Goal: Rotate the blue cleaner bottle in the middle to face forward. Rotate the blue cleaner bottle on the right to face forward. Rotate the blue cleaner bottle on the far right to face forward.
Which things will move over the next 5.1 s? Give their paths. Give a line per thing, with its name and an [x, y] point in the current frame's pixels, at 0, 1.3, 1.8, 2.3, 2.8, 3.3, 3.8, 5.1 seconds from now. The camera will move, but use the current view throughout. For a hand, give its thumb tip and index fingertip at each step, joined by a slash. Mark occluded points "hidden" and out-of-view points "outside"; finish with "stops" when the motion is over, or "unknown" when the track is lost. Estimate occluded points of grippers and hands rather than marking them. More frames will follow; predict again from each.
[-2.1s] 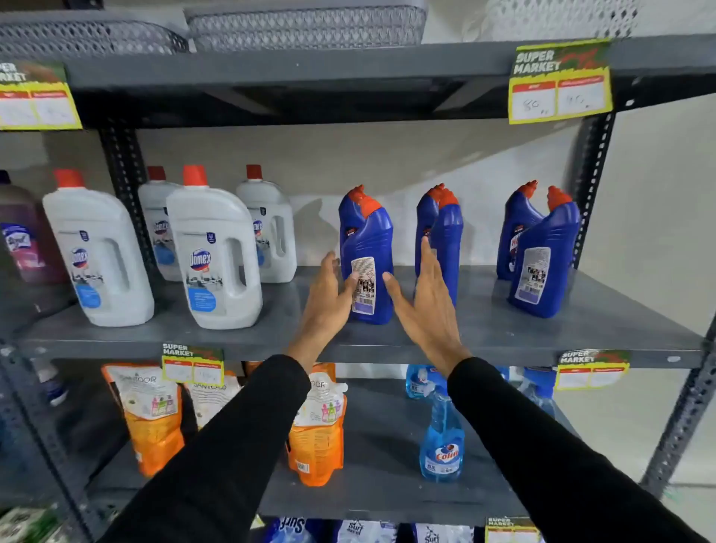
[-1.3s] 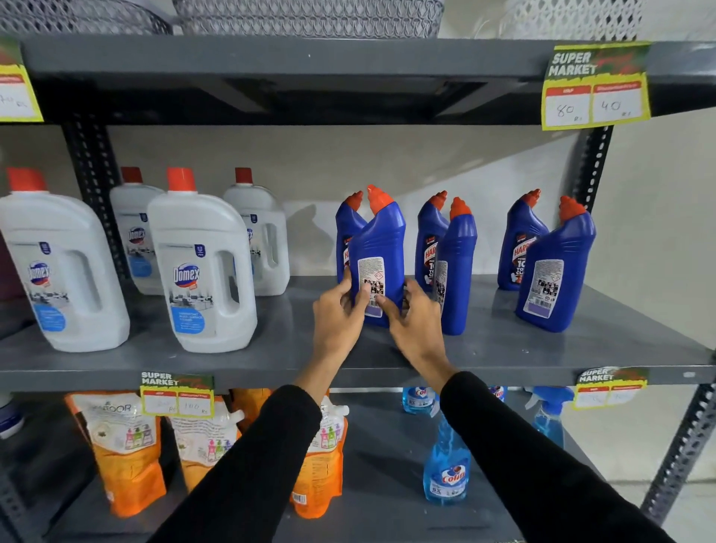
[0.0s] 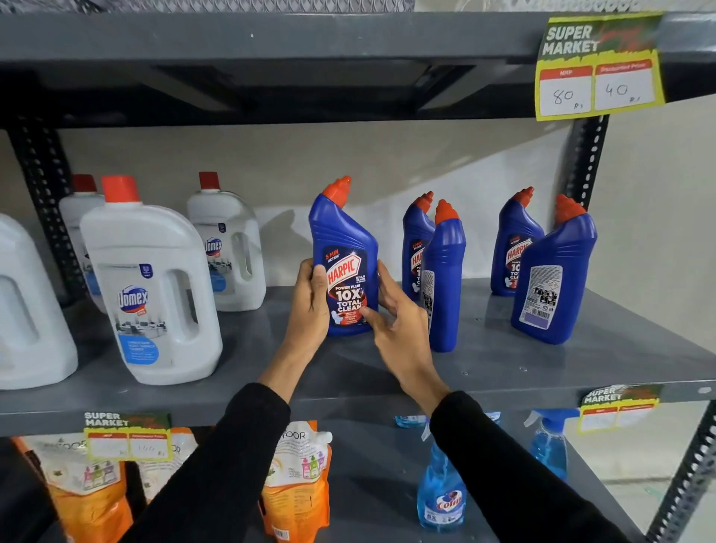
blue Harpic cleaner bottle: [343, 264] [341, 287] stops
blue Harpic cleaner bottle: [442, 280] [442, 280] [441, 269] [457, 237] [441, 258] [447, 263] [441, 277] [449, 279]
left hand: [321, 268]/[330, 264] [419, 266]/[418, 246] [420, 297]/[431, 297] [474, 284]/[455, 262] [437, 270]/[447, 264] [420, 271]/[426, 267] [416, 283]/[419, 280] [526, 288]/[527, 289]
right hand: [360, 314]/[379, 265] [424, 292]/[474, 255] [426, 316]/[449, 292] [439, 288]/[460, 252] [457, 306]/[469, 253] [446, 308]/[472, 253] [440, 315]/[463, 267] [536, 312]/[556, 294]

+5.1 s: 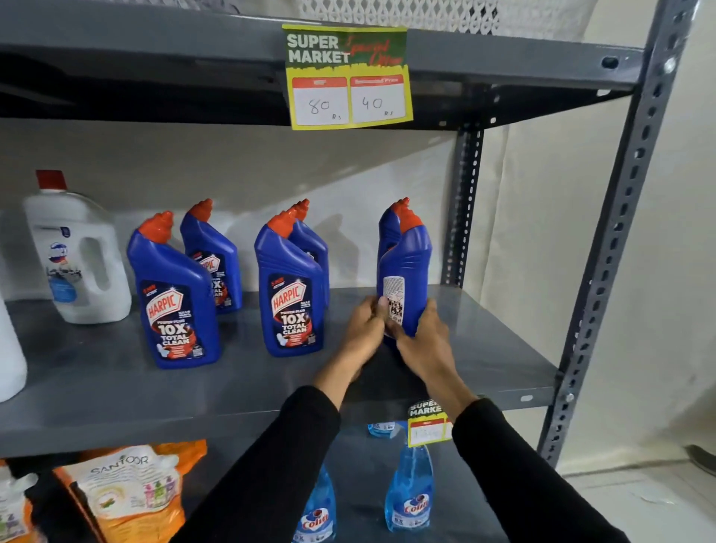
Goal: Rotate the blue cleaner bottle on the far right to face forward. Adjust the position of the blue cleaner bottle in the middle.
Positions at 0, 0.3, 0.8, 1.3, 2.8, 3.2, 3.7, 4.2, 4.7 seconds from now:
blue Harpic cleaner bottle: [404, 279] [408, 277] [414, 250] [418, 264] [409, 279] [411, 282] [418, 288] [423, 291] [423, 291]
left hand: [383, 298]/[390, 299] [389, 294]/[390, 279] [427, 281]/[418, 263] [397, 275]/[411, 268] [399, 312]/[392, 303] [401, 318]/[391, 308] [405, 329]/[394, 316] [392, 325]/[370, 302] [277, 327]/[258, 320]
right hand: [388, 322]/[411, 304] [392, 310]/[412, 298] [401, 304]/[422, 267] [414, 310]/[445, 253] [434, 315]/[431, 289] [430, 318]/[430, 297] [441, 328]/[444, 302] [447, 308]/[452, 278] [324, 322]/[328, 289]

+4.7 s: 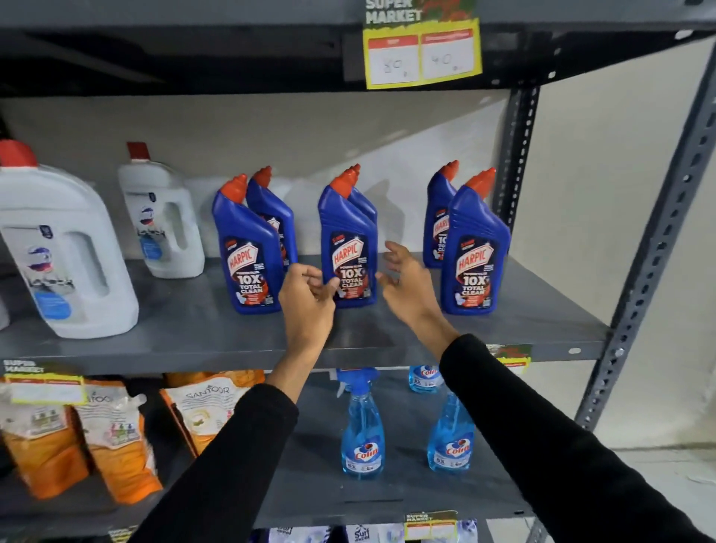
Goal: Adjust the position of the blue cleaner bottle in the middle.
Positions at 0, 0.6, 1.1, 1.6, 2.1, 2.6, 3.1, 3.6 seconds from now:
left hand: [337, 279]/[320, 273] [335, 286]/[333, 275] [339, 292]/[334, 281] [336, 294]/[331, 284] [289, 274]/[280, 265] [238, 294]/[233, 278] stops
right hand: [378, 276]/[381, 247] [368, 288]/[377, 266] [373, 293]/[383, 271] [372, 297]/[382, 274] [316, 282]/[316, 253] [273, 298]/[280, 275] [276, 299]/[286, 279] [273, 301]/[284, 280]

